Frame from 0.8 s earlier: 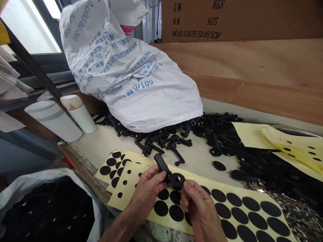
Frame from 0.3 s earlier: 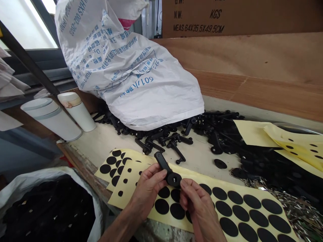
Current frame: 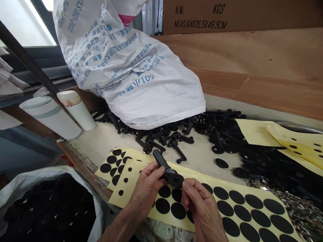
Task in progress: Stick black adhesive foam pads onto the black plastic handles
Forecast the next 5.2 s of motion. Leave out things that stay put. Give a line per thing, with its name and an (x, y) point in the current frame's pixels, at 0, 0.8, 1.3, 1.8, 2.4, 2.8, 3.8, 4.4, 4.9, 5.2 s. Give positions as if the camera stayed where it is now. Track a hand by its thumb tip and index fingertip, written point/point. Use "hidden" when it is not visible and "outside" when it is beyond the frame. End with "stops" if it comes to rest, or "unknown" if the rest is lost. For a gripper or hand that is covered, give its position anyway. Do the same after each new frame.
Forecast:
black plastic handle: (163, 163) (164, 163) (163, 163) (163, 163) (163, 163) (164, 163) (163, 163) (163, 165) (168, 170) (168, 170)
left hand: (166, 166)/(170, 162) (167, 169)/(171, 162) (166, 168)/(170, 164) (167, 167)/(171, 165) (166, 167)/(170, 165) (167, 168)/(171, 165) (167, 169)/(171, 162) (172, 176)/(171, 164) (173, 177)/(174, 168) (171, 175)/(173, 167)
right hand: (184, 180)/(183, 192) (181, 178)/(180, 189) (181, 178)/(181, 189) (181, 178)/(181, 190) (180, 178)/(181, 190) (180, 178)/(181, 189) (180, 178)/(180, 188) (180, 178)/(181, 189) (189, 176)/(190, 166) (189, 173)/(182, 171)

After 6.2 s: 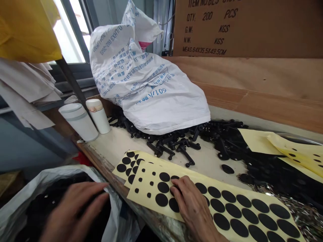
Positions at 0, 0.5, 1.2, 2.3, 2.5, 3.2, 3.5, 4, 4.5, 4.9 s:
black plastic handle: (154, 149) (154, 149) (154, 149) (178, 173) (187, 178) (178, 176) (175, 171) (169, 167) stops
black foam ring pad: (165, 177) (165, 177) (163, 176) (200, 153) (209, 151) (204, 163) (188, 172) (181, 175) stops
left hand: (114, 202)/(118, 188) (163, 193)/(166, 178) (157, 177)/(157, 180) (173, 170)/(177, 168) (189, 186)/(187, 178) (183, 174)/(182, 172) (181, 166)/(180, 167) (174, 162)/(172, 165) stops
right hand: (175, 185)/(171, 183) (171, 178)/(168, 176) (172, 174)/(171, 175) (198, 168)/(201, 157) (197, 171)/(207, 157) (211, 167)/(209, 172) (196, 172)/(194, 181) (188, 174)/(188, 184) stops

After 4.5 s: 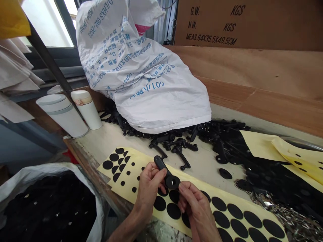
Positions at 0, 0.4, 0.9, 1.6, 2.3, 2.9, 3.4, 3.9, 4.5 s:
black foam ring pad: (173, 183) (173, 182) (172, 182) (172, 182) (177, 180) (179, 188) (168, 191) hidden hidden
left hand: (167, 168)/(165, 170) (167, 167)/(164, 170) (166, 167)/(165, 170) (166, 167)/(165, 170) (174, 175)/(167, 170) (177, 179)/(171, 171) (171, 177)/(166, 174) (67, 197)/(68, 186) (147, 207)/(151, 186)
right hand: (180, 182)/(180, 193) (180, 182)/(180, 194) (179, 181)/(179, 192) (178, 181)/(179, 193) (180, 183)/(180, 192) (186, 175)/(181, 183) (171, 181)/(170, 187) (164, 195)/(162, 193) (157, 186)/(154, 179)

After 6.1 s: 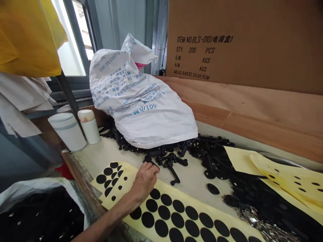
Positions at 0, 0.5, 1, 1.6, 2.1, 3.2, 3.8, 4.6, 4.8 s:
black plastic handle: (151, 162) (162, 164) (173, 165) (165, 183) (165, 183) (166, 183) (166, 183) (165, 184) (165, 186)
left hand: (153, 174)/(161, 175) (164, 185)/(176, 180) (167, 171)/(173, 167) (167, 188)/(170, 183) (167, 189)/(171, 182) (167, 191)/(171, 187) (167, 190)/(171, 187) (168, 191)/(171, 184) (171, 199)/(171, 187)

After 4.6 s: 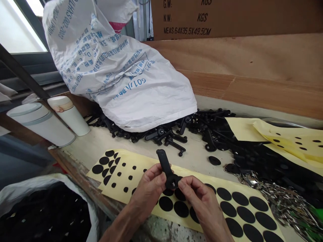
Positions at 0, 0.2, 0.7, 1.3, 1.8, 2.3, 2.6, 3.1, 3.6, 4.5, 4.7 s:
black plastic handle: (165, 165) (165, 167) (167, 171) (168, 170) (155, 182) hidden hidden hidden hidden hidden hidden
black foam ring pad: (173, 182) (175, 181) (175, 184) (172, 186) (165, 202) hidden hidden hidden hidden hidden hidden
black plastic handle: (152, 136) (152, 136) (152, 136) (152, 136) (152, 136) (152, 136) (152, 136) (152, 136) (152, 136) (156, 141) (158, 151)
black foam ring pad: (156, 174) (156, 174) (156, 174) (156, 174) (156, 174) (156, 174) (156, 174) (154, 174) (156, 175) (192, 165) (196, 156)
left hand: (168, 173)/(172, 165) (172, 180)/(171, 168) (176, 185)/(175, 175) (169, 177)/(175, 172) (171, 188)/(168, 185) (95, 208)/(104, 192) (154, 190)/(157, 177) (154, 189)/(156, 176) (147, 176)/(148, 182) (154, 144)/(157, 139) (160, 155)/(163, 152)
right hand: (179, 179)/(179, 191) (179, 180)/(179, 191) (179, 185)/(181, 191) (177, 186)/(175, 182) (166, 191)/(169, 196) (163, 185)/(160, 178) (161, 176)/(159, 177) (158, 176)/(157, 180) (164, 172)/(161, 172) (201, 172)/(200, 177) (200, 170)/(201, 164)

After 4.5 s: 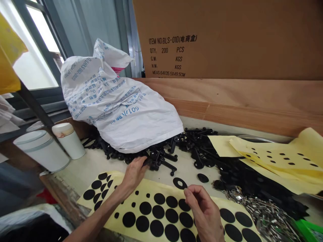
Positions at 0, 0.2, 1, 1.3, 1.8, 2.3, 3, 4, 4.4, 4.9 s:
black plastic handle: (150, 161) (151, 171) (156, 187) (157, 188) (157, 187) (157, 187) (156, 187) (156, 188) (158, 189) (155, 191)
black foam ring pad: (180, 183) (183, 174) (182, 184) (166, 201) (166, 201) (166, 201) (166, 201) (168, 201) (169, 203) (162, 204)
left hand: (147, 164)/(151, 159) (152, 175)/(155, 172) (160, 187)/(162, 190) (160, 189)/(162, 193) (159, 188)/(162, 192) (159, 188)/(163, 192) (159, 188)/(162, 190) (165, 194)/(161, 191) (164, 194)/(163, 192) (163, 200)/(161, 192)
right hand: (186, 189)/(187, 195) (186, 187)/(188, 182) (187, 191)/(187, 195) (172, 199)/(176, 214) (171, 198)/(174, 211) (171, 198)/(174, 211) (171, 197)/(174, 210) (171, 201)/(174, 213) (176, 196)/(181, 207) (167, 197)/(164, 203)

